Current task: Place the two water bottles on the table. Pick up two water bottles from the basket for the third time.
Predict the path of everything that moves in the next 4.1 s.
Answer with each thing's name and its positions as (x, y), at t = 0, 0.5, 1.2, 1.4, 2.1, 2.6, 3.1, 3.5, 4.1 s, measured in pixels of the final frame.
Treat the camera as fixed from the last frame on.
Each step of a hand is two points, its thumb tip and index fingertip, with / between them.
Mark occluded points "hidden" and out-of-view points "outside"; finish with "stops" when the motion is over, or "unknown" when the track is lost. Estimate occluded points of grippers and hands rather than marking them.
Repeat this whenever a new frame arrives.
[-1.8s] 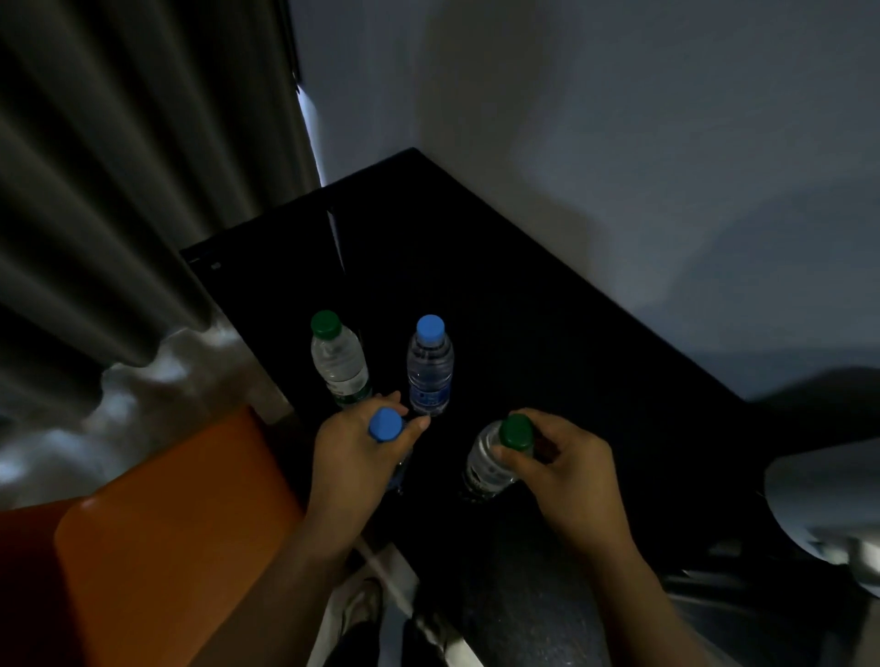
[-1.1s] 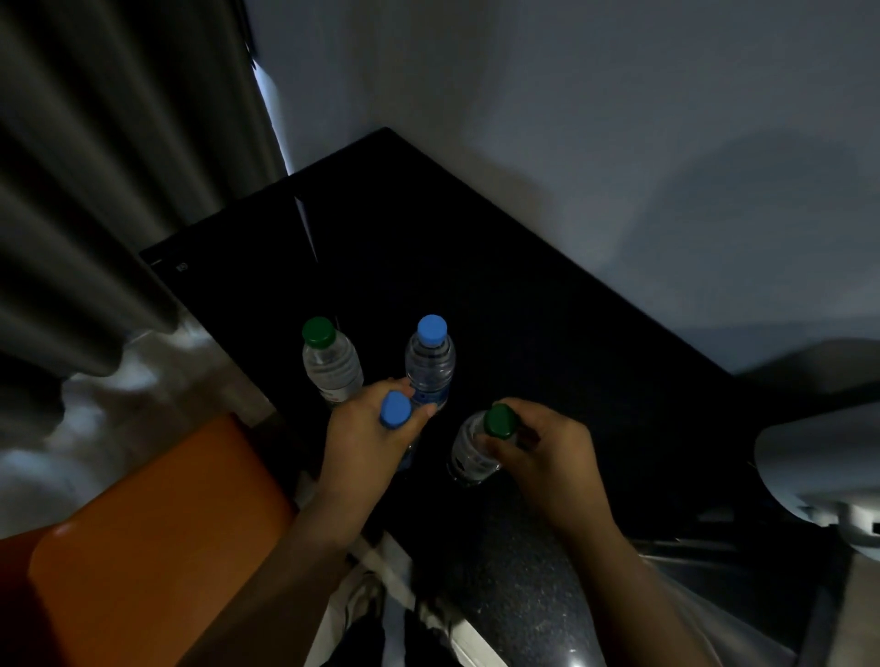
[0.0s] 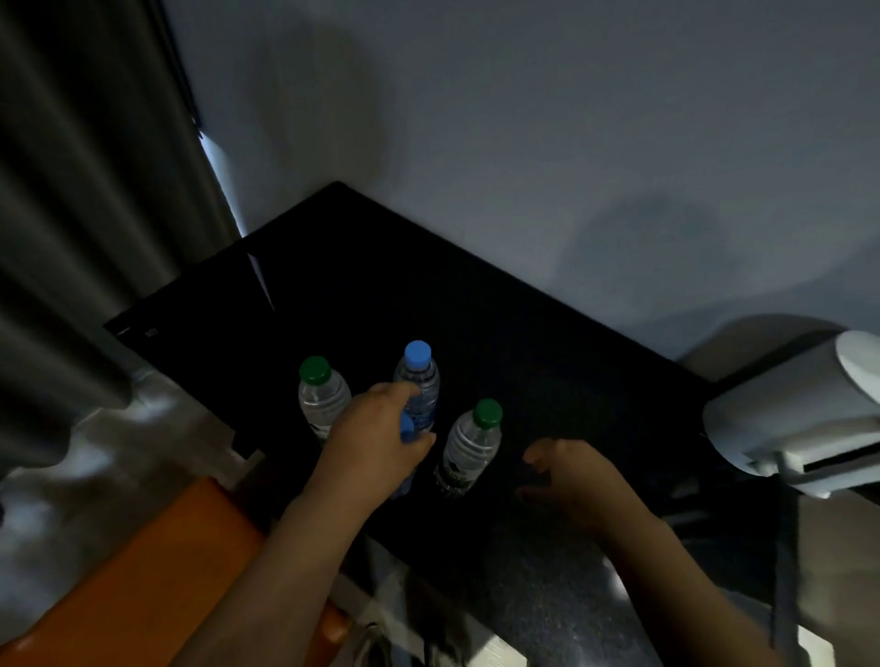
left hand: (435, 428)/(424, 383) (575, 532)/(578, 474) outside outside unknown
right hand: (517, 488)/(521, 451) (625, 570)/(626, 535) outside outside unknown

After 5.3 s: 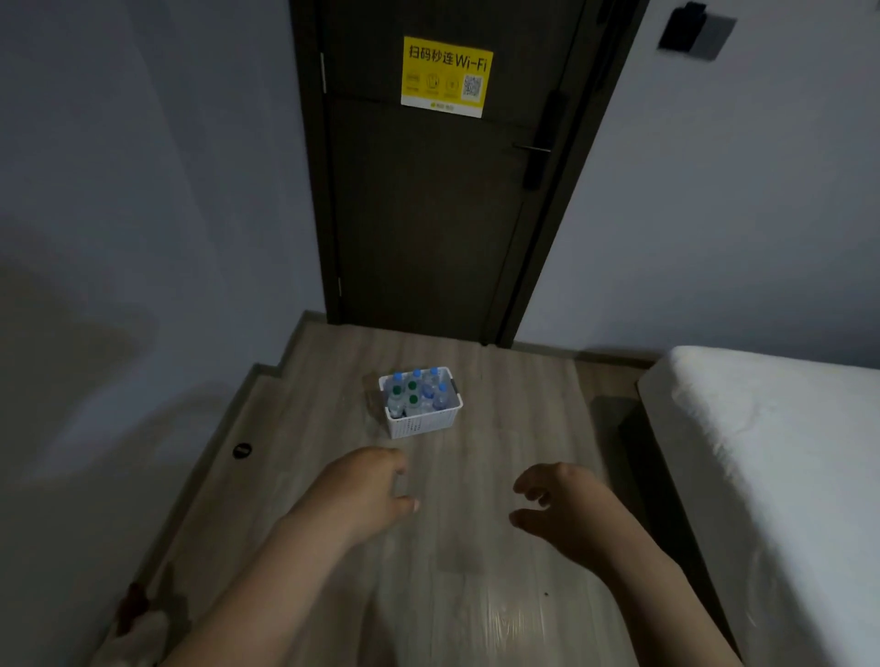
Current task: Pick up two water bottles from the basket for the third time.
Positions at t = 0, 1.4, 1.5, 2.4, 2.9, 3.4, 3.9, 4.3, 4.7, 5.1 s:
green-capped water bottle: (396, 402) (396, 402) (396, 402) (396, 402) (396, 402) (396, 402) (397, 399) (398, 394) (403, 374) (402, 335)
green-capped water bottle: (414, 407) (414, 407) (414, 407) (414, 407) (414, 407) (414, 407) (413, 405) (416, 401) (425, 371) (426, 326)
left hand: (421, 497)/(408, 464) (393, 295)/(391, 297) (392, 299)/(389, 301) (396, 380)/(394, 382) (396, 396)/(392, 386) (401, 396)/(397, 391) (403, 391)/(401, 387) (403, 384)/(401, 383) (406, 359)/(405, 361) (403, 313)/(402, 319)
right hand: (507, 516)/(506, 485) (446, 299)/(447, 295) (443, 301)/(443, 297) (424, 376)/(424, 373) (416, 403)/(414, 391) (411, 404)/(410, 396) (411, 402)/(410, 396) (415, 396)/(415, 391) (427, 357)/(425, 356) (429, 309)/(428, 310)

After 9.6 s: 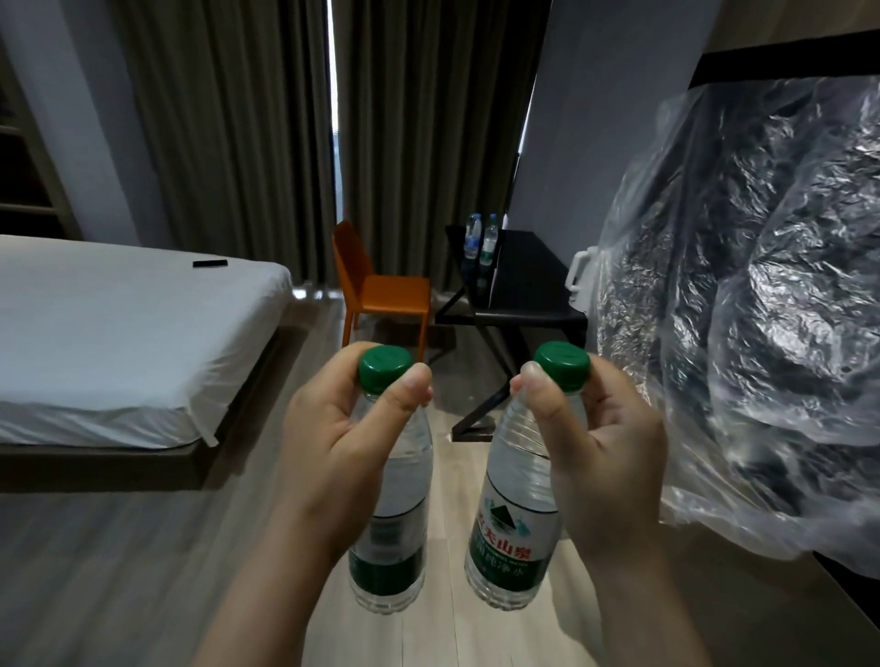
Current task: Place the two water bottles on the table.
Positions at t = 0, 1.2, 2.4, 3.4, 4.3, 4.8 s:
green-capped water bottle: (389, 481) (427, 245) (442, 199) (446, 207) (482, 229) (487, 237)
green-capped water bottle: (525, 480) (474, 243) (476, 202) (469, 213) (500, 230) (500, 237)
left hand: (421, 368)/(424, 387) (440, 199)/(437, 213) (452, 172)/(450, 182) (454, 192)/(454, 197) (487, 222)/(487, 221) (490, 230)/(495, 229)
right hand: (534, 371)/(527, 381) (473, 200)/(472, 205) (474, 178)/(475, 178) (469, 196)/(472, 197) (500, 220)/(502, 213) (500, 226)/(502, 222)

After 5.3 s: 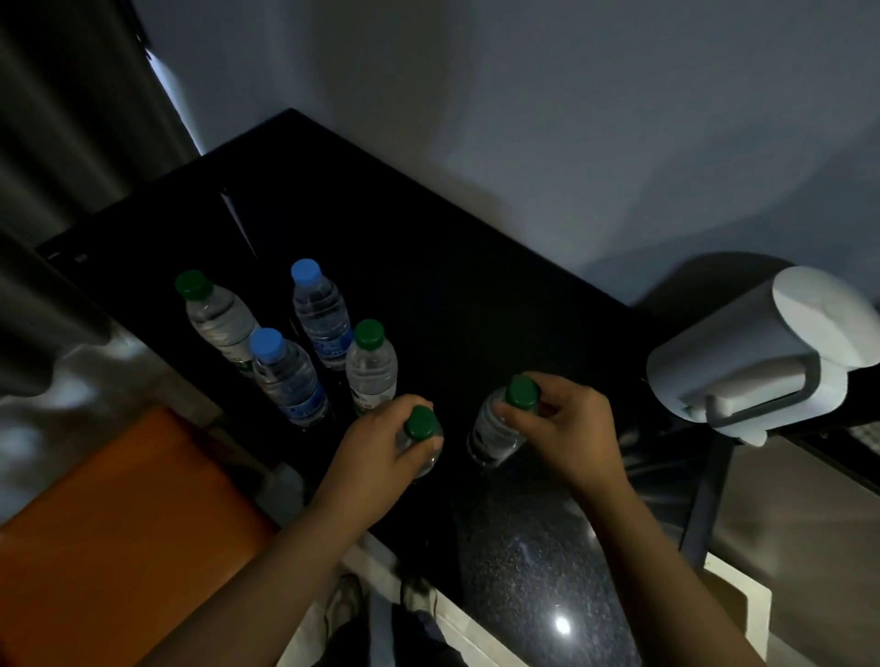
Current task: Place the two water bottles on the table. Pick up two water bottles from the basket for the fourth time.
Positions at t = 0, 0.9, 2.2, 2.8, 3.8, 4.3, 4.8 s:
green-capped water bottle: (500, 422) (488, 380) (490, 372) (490, 372) hidden hidden hidden
left hand: (439, 437)/(435, 410) (439, 431)/(436, 401) (567, 466)/(572, 423) outside unknown
right hand: (500, 407)/(507, 396) (488, 357)/(494, 345) (636, 511)/(645, 479) outside unknown

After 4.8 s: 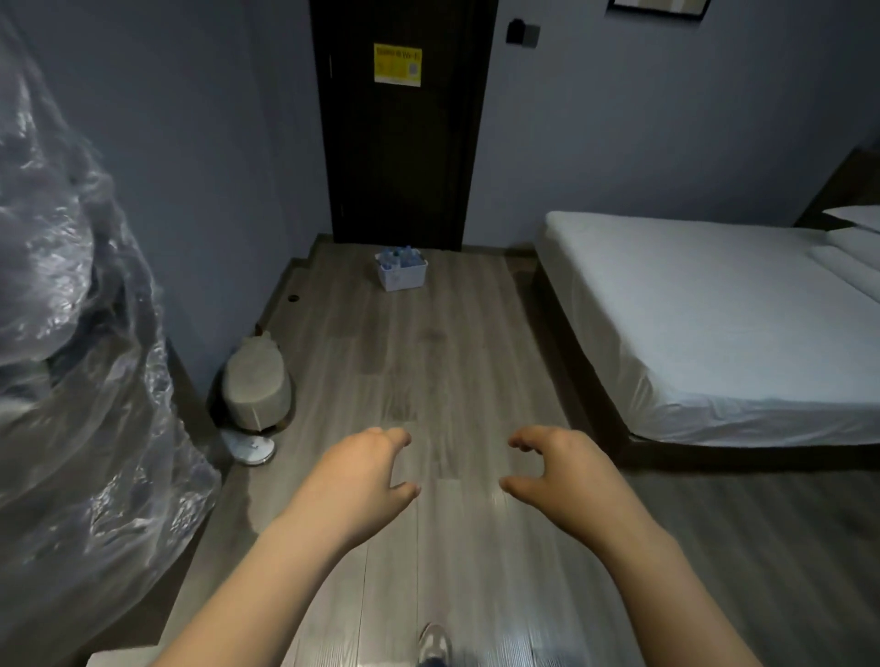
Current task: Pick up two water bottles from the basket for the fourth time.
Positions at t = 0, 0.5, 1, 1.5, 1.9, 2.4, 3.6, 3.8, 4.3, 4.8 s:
left hand: (423, 472)/(413, 426) (437, 308)/(424, 291) (405, 231)/(399, 221) (398, 196)/(394, 191) (413, 168)/(408, 165) (417, 157)/(412, 154) (415, 143)/(411, 144) (411, 151)/(408, 152) (404, 191)/(401, 192) (401, 244)/(397, 242)
right hand: (498, 473)/(505, 426) (488, 302)/(491, 280) (444, 227)/(448, 215) (428, 198)/(432, 191) (440, 167)/(442, 161) (440, 158)/(442, 155) (435, 146)/(435, 146) (434, 153)/(433, 155) (423, 188)/(423, 188) (416, 237)/(416, 236)

